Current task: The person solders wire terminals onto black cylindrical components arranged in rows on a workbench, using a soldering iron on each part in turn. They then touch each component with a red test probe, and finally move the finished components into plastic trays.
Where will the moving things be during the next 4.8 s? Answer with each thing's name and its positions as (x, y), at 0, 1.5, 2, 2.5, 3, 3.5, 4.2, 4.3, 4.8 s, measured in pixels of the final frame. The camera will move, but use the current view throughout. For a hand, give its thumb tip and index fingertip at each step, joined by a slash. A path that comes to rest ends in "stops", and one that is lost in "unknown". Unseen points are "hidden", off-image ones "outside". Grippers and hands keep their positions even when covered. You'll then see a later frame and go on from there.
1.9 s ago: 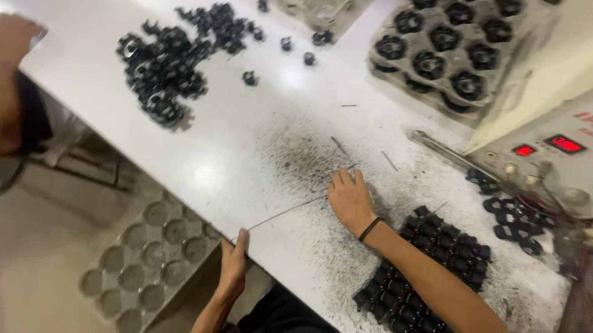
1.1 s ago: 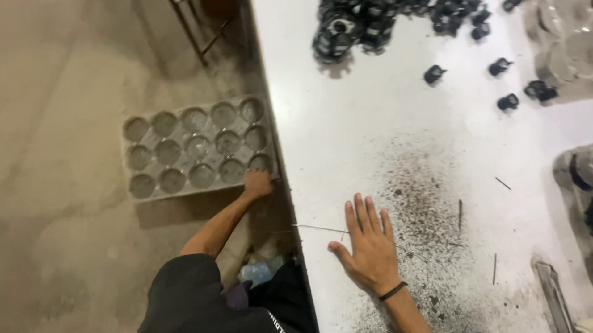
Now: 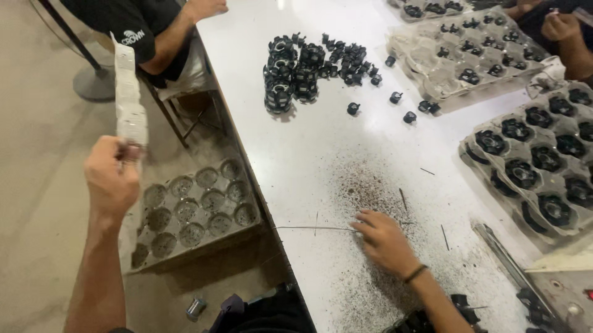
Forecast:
clear plastic tray: (130, 148) (324, 202) (358, 213) stops
bunch of black components: hidden outside (407, 245) (417, 251) stops
bunch of black components: hidden hidden hidden hidden outside (361, 250) (383, 258) stops
left hand: (135, 143)/(135, 145) (407, 200)/(432, 189) (411, 200)/(436, 185) (411, 192)/(433, 182) (404, 188)/(437, 182) (401, 190)/(436, 182) (406, 198)/(427, 180) (410, 192)/(423, 177) (365, 213)/(373, 185)
right hand: (358, 239)/(355, 222) outside/(398, 321) (406, 255)/(406, 237) (406, 273)/(395, 255) outside (371, 275)/(355, 246) (420, 310)/(408, 301) (423, 313)/(410, 304) (458, 292)/(446, 274)

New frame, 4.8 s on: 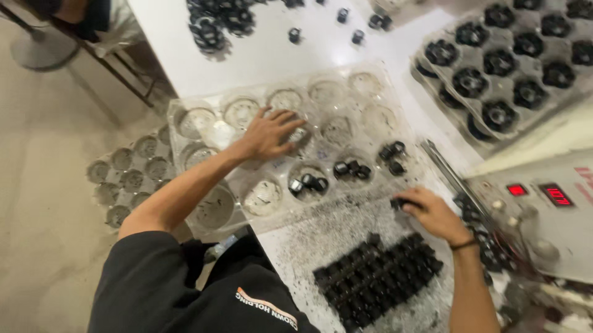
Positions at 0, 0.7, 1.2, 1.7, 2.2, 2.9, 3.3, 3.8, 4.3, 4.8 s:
bunch of black components: (401, 203) (402, 125) stops
bunch of black components: hidden (359, 260) (366, 151) (366, 136) stops
bunch of black components: hidden hidden (343, 271) (339, 280) (329, 144) (328, 147) stops
bunch of black components: hidden hidden hidden (407, 253) (410, 180) (389, 86) stops
bunch of black components: hidden hidden hidden hidden hidden hidden (379, 233) (350, 98) stops
bunch of black components: hidden hidden hidden hidden hidden hidden (349, 288) (334, 233) (319, 110) (320, 107)
bunch of black components: hidden hidden hidden hidden hidden hidden hidden hidden (415, 266) (301, 199)
left hand: (305, 145)/(313, 115) (319, 144)/(334, 120) (306, 296)/(348, 278) (319, 296)/(347, 273) (342, 157)/(341, 127) (338, 147)/(336, 130) (330, 305)/(361, 284) (331, 247)/(351, 220) (339, 127)/(331, 102) (342, 128)/(332, 100)
right hand: (398, 205)/(389, 191) (367, 262)/(348, 246) (353, 154)/(349, 136) (405, 259)/(381, 239) (398, 184)/(384, 164) (391, 225)/(364, 210) (371, 236)/(361, 219) (383, 120)/(361, 104) (412, 274)/(394, 254) (307, 209)/(296, 199)

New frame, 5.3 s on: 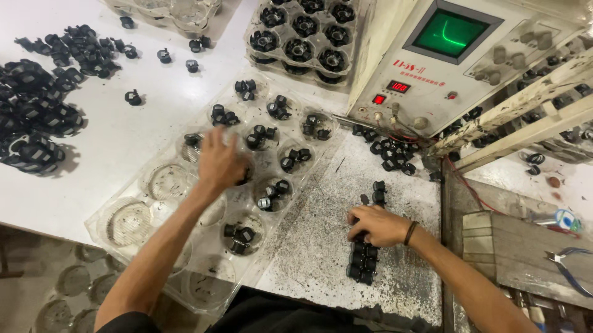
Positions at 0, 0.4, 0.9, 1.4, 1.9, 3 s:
bunch of black components: (359, 233) (329, 195) (202, 209) stops
bunch of black components: (357, 262) (356, 262) (310, 272) (174, 177) (173, 176) (169, 180)
bunch of black components: hidden hidden (371, 194) (384, 200) (210, 277) (213, 283)
bunch of black components: hidden hidden (366, 262) (366, 262) hidden (290, 214)
bunch of black components: hidden hidden hidden (374, 230) (374, 230) (400, 231)
left hand: (259, 158)/(242, 138) (356, 289)/(367, 252) (302, 292)/(313, 254) (196, 183)/(179, 169) (194, 181)/(177, 166) (292, 220)/(288, 206)
right hand: (369, 239)/(351, 239) (325, 205)/(314, 195) (275, 185)/(252, 180) (387, 208)/(375, 196) (232, 284)/(215, 282) (405, 241)/(400, 225)

